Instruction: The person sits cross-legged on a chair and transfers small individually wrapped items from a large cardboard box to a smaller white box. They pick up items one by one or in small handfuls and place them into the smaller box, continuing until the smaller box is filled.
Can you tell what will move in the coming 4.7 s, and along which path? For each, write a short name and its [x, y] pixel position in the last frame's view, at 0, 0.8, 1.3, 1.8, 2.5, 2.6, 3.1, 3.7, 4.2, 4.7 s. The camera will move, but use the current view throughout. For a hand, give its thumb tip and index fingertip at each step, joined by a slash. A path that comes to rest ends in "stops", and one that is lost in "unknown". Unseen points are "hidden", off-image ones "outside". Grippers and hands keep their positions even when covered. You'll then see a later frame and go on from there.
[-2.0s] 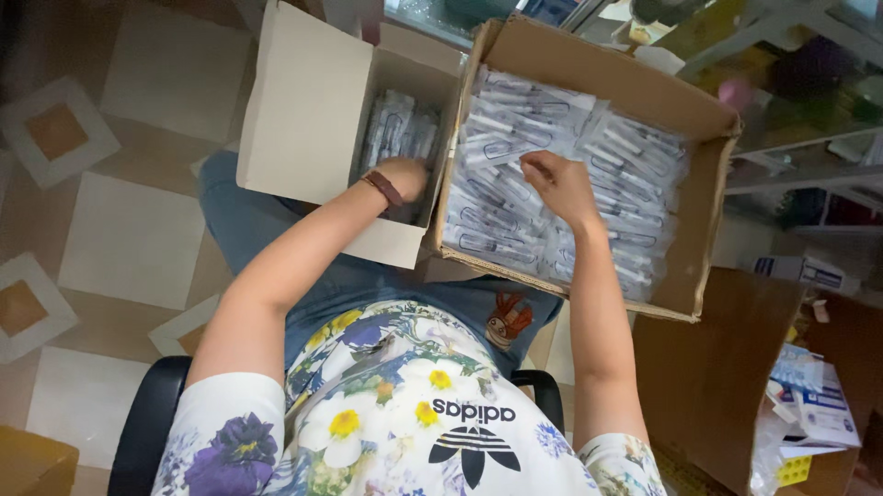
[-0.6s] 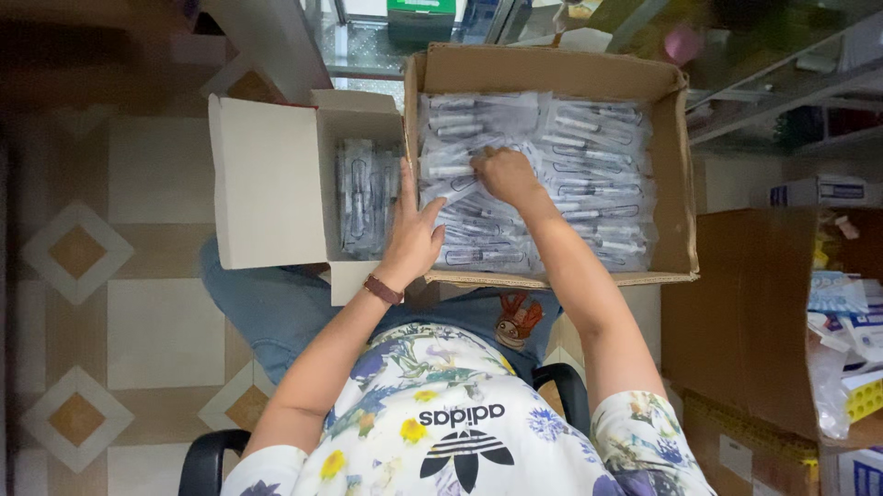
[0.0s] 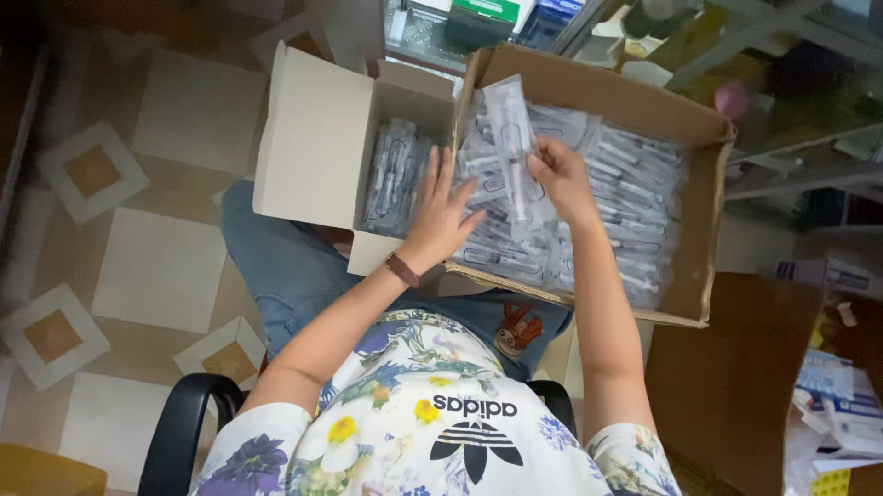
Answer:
syringe in clear wrapper: [513, 152] [509, 147] [439, 131] [415, 148] [406, 161] [404, 163] [403, 161] [403, 161] [403, 162] hidden
left hand: [481, 215]/[476, 181] [517, 198]/[505, 182] [440, 147]/[455, 144] [424, 167]/[413, 163] [406, 185]/[407, 169] [404, 187]/[406, 170] [401, 186]/[402, 182] [409, 189]/[409, 187] [412, 208]/[417, 181] [442, 175]/[440, 151]
right hand: [529, 161]/[526, 150] [530, 165]/[530, 173] [509, 182]/[504, 187] [503, 186]/[503, 179] [507, 189]/[507, 181] [507, 189]/[506, 181] [507, 192]/[508, 183] [508, 193]/[509, 183] [503, 211]/[519, 195] [513, 200]/[518, 197]

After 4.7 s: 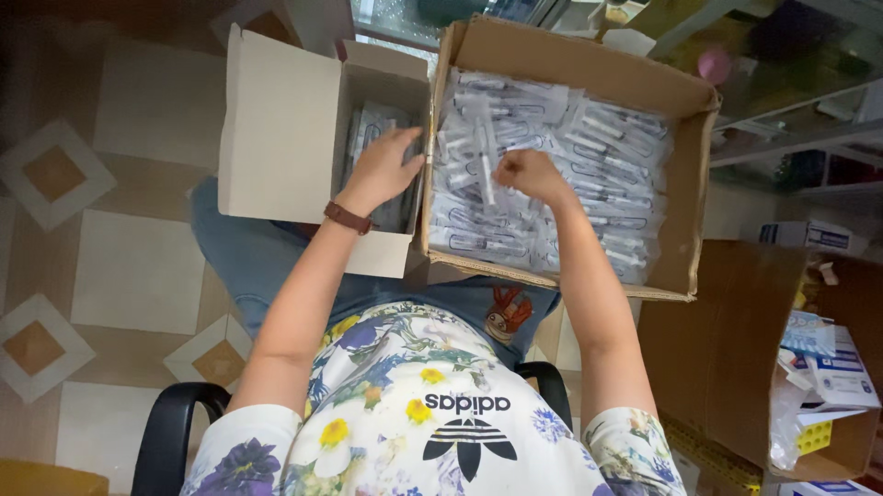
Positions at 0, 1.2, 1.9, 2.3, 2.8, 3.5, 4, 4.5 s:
syringe in clear wrapper: [484, 157] [400, 81] [403, 149] [394, 78] [405, 16] [389, 107] [379, 138] [383, 141]
left hand: [421, 158]/[417, 131] [379, 122]/[373, 95] [384, 168]/[383, 161] [372, 121]/[375, 98] [386, 60]/[382, 26] [371, 154]/[366, 113] [376, 165]/[375, 143] [379, 158]/[379, 139]
right hand: [497, 179]/[502, 175] [511, 152]/[504, 155] [487, 165]/[478, 162] [486, 168]/[476, 162] [486, 168]/[475, 162] [486, 166]/[477, 162] [483, 168]/[477, 162] [492, 165]/[490, 158]

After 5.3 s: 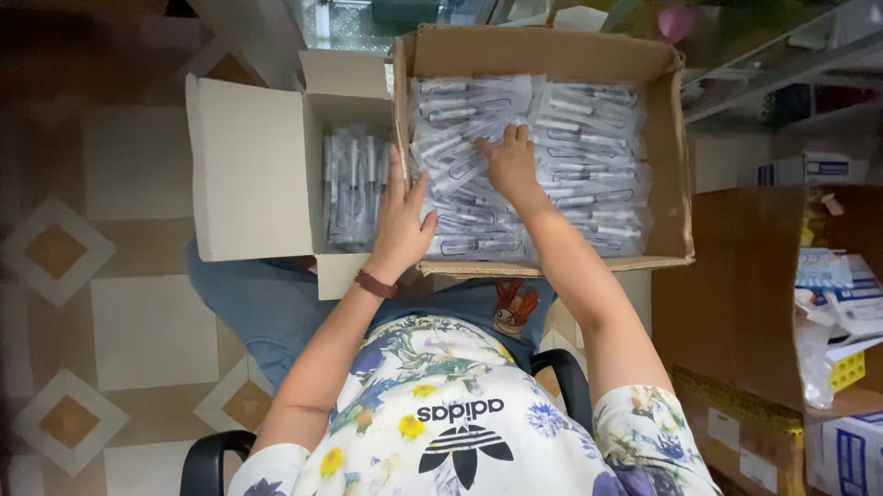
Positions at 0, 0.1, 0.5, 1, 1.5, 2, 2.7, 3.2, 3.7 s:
syringe in clear wrapper: [466, 161] [466, 161] [471, 157] [532, 89] [478, 150] [435, 184] [326, 159] [333, 165] [337, 164]
left hand: [434, 214]/[426, 172] [435, 214]/[428, 172] [433, 212]/[430, 178] [426, 209]/[426, 178] [440, 203]/[448, 185] [425, 177]/[439, 163] [328, 157]/[325, 156] [336, 184]/[337, 185] [345, 186]/[339, 177]
right hand: [497, 160]/[481, 146] [497, 157]/[486, 147] [494, 155]/[486, 145] [531, 98]/[515, 104] [478, 154]/[468, 137] [453, 188]/[440, 161] [444, 181]/[431, 167] [439, 190]/[426, 173] [446, 182]/[437, 168]

